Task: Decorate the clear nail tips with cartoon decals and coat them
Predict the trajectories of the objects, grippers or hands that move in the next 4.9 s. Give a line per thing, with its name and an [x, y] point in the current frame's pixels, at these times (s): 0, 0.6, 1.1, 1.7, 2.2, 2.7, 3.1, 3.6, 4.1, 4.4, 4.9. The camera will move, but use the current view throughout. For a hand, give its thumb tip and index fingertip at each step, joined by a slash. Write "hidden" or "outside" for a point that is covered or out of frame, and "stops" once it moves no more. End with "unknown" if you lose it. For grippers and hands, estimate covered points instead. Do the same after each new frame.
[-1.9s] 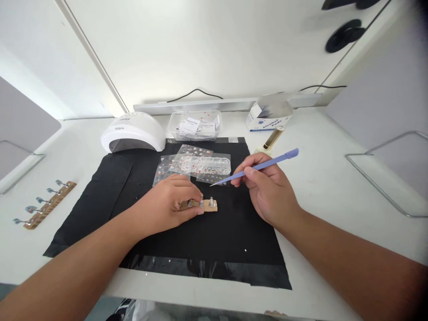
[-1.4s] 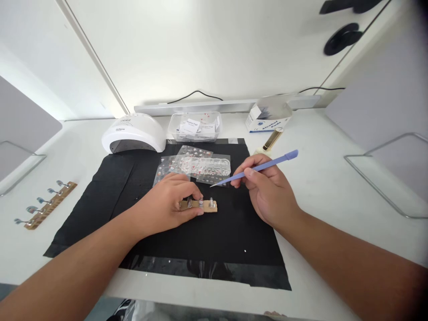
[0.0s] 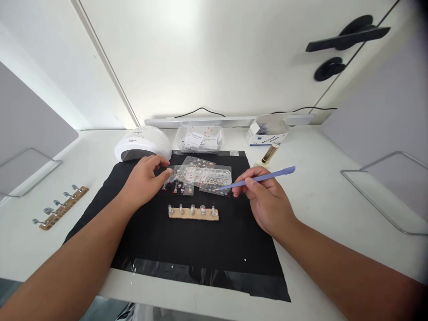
purple tweezers: [257, 179] [252, 178] [253, 178] [253, 179] [256, 177] [287, 195] [282, 220] [281, 211] [282, 213] [286, 216] [284, 218]
clear cartoon decal sheet: [178, 180] [182, 179] [183, 183] [182, 186] [184, 185] [198, 177] [219, 217] [220, 213] [216, 214] [214, 216] [215, 240]
left hand: [171, 169]/[169, 167] [189, 181]/[186, 164] [189, 186]/[191, 165] [181, 187]/[176, 162] [179, 181]/[179, 171] [170, 166]/[175, 170] [204, 207]/[206, 203] [199, 204]/[199, 188] [197, 206]/[206, 198] [198, 208]/[206, 200] [205, 223]/[212, 220]
right hand: [242, 177]/[243, 180] [241, 176]/[241, 179] [242, 175]/[242, 179] [242, 174]/[242, 178] [243, 174]/[244, 178] [269, 190]/[266, 190] [262, 216]/[257, 214] [266, 209]/[262, 207] [268, 212]/[262, 208] [271, 218]/[265, 212] [270, 221]/[262, 216]

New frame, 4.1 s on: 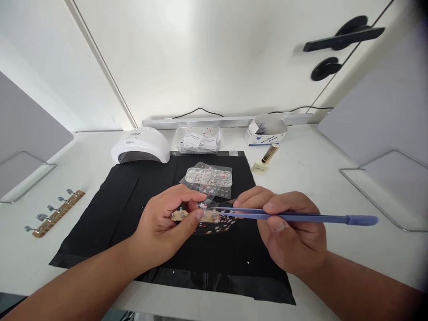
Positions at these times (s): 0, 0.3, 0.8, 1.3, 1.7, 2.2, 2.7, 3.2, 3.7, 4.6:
purple tweezers: [288, 216] [292, 219] [291, 222] [290, 222] [292, 223] [292, 222] [290, 224] [294, 229] [296, 246] [299, 246]
clear cartoon decal sheet: [219, 218] [218, 220] [221, 247] [220, 255] [221, 256] [221, 256] [220, 257] [221, 255] [222, 258] [217, 257]
left hand: [199, 210]/[208, 201] [199, 211]/[207, 203] [207, 228]/[215, 224] [208, 231]/[216, 227] [205, 231]/[214, 229] [207, 232]/[216, 228] [205, 232]/[216, 229] [205, 226]/[213, 223] [205, 229]/[216, 212] [208, 230]/[218, 229]
right hand: [272, 215]/[267, 211] [277, 221]/[270, 215] [276, 225]/[268, 220] [273, 224]/[266, 221] [275, 228]/[267, 224] [275, 229]/[266, 225] [274, 230]/[264, 226] [279, 240]/[267, 230] [279, 256]/[268, 241] [285, 254]/[279, 242]

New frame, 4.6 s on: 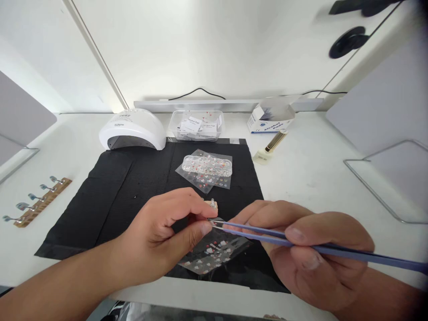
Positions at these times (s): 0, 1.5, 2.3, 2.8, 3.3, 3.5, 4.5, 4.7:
purple tweezers: [320, 249] [316, 235] [316, 229] [307, 224] [272, 178] [261, 174] [228, 163] [217, 166]
clear cartoon decal sheet: [214, 251] [214, 265] [214, 262] [211, 258] [165, 167] stops
left hand: [206, 223]/[217, 222] [209, 230]/[219, 220] [211, 242]/[211, 238] [210, 236]/[214, 232] [148, 146]/[145, 137] [158, 154]/[157, 143] [181, 206]/[180, 209] [179, 209]/[180, 209]
right hand: [297, 254]/[297, 245] [297, 241]/[286, 232] [290, 236]/[282, 230] [290, 231]/[285, 229] [257, 175]/[259, 175] [249, 172]/[251, 171] [218, 165]/[222, 164] [210, 164]/[213, 163]

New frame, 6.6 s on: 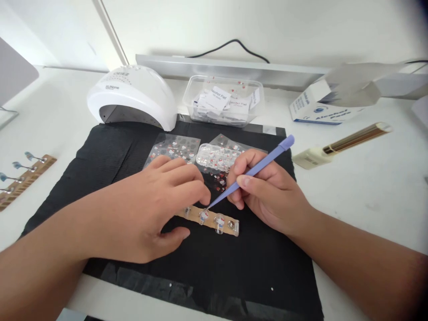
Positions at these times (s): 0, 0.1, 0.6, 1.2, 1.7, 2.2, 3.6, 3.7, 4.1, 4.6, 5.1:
purple tweezers: [251, 173] [252, 172] [250, 172] [267, 161] [273, 156] [273, 154] [325, 175] [344, 174] [380, 189] [378, 183] [387, 187]
clear cartoon decal sheet: [173, 153] [173, 153] [173, 153] [173, 153] [173, 153] [173, 153] [175, 156] [175, 156] [181, 168] [186, 168] [186, 162]
left hand: [184, 218]/[201, 210] [183, 222]/[199, 224] [188, 225]/[202, 230] [195, 212]/[198, 226] [199, 223]/[197, 228] [201, 233]/[201, 228] [180, 164]/[165, 132] [179, 166]/[167, 129] [187, 178]/[182, 132] [186, 181]/[190, 130] [182, 161]/[173, 96]
right hand: [232, 175]/[238, 175] [233, 177]/[238, 176] [232, 176]/[237, 174] [255, 156]/[265, 155] [259, 150]/[268, 150] [259, 148]/[268, 150] [291, 162]/[290, 162] [314, 163]/[310, 161] [382, 179]/[365, 178] [344, 167]/[341, 172] [348, 172]/[345, 173]

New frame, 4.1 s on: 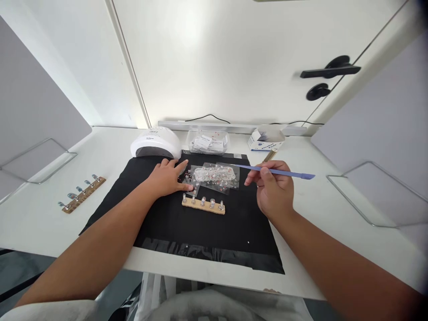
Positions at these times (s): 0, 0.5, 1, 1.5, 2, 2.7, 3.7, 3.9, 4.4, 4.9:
purple tweezers: [266, 170] [269, 170] [269, 170] [274, 184] [283, 193] [279, 188] [277, 191] [278, 190] [282, 196] [281, 196]
clear cartoon decal sheet: [188, 181] [191, 180] [192, 175] [212, 171] [225, 195] [225, 194] [237, 207] [237, 206] [233, 206] [231, 205]
left hand: [192, 187]/[187, 160] [192, 188]/[193, 158] [190, 174]/[184, 141] [203, 173]/[190, 142] [214, 194]/[204, 151] [208, 201]/[214, 179] [215, 204]/[229, 194] [216, 204]/[225, 200] [217, 201]/[223, 202] [215, 202]/[223, 203]
right hand: [262, 166]/[265, 169] [256, 165]/[260, 168] [257, 166]/[259, 168] [270, 184]/[268, 184] [271, 194]/[271, 192] [273, 188]/[271, 185] [269, 198]/[265, 195] [269, 197]/[267, 191] [266, 202]/[261, 195] [266, 203]/[260, 196]

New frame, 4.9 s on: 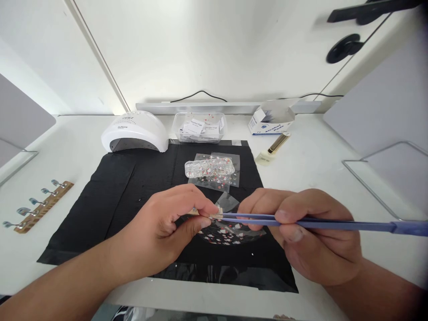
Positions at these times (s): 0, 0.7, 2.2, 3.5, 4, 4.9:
purple tweezers: [318, 223] [318, 223] [298, 211] [207, 167] stops
clear cartoon decal sheet: [229, 223] [229, 224] [182, 175] [175, 167] stops
left hand: [206, 217]/[218, 219] [206, 219]/[218, 221] [169, 162]/[171, 155] [173, 211]/[179, 209] [174, 209]/[181, 208] [175, 207]/[183, 205]
right hand: [284, 227]/[280, 225] [286, 227]/[278, 221] [280, 209]/[276, 211] [198, 173]/[200, 174] [196, 172]/[200, 174] [197, 168]/[201, 169]

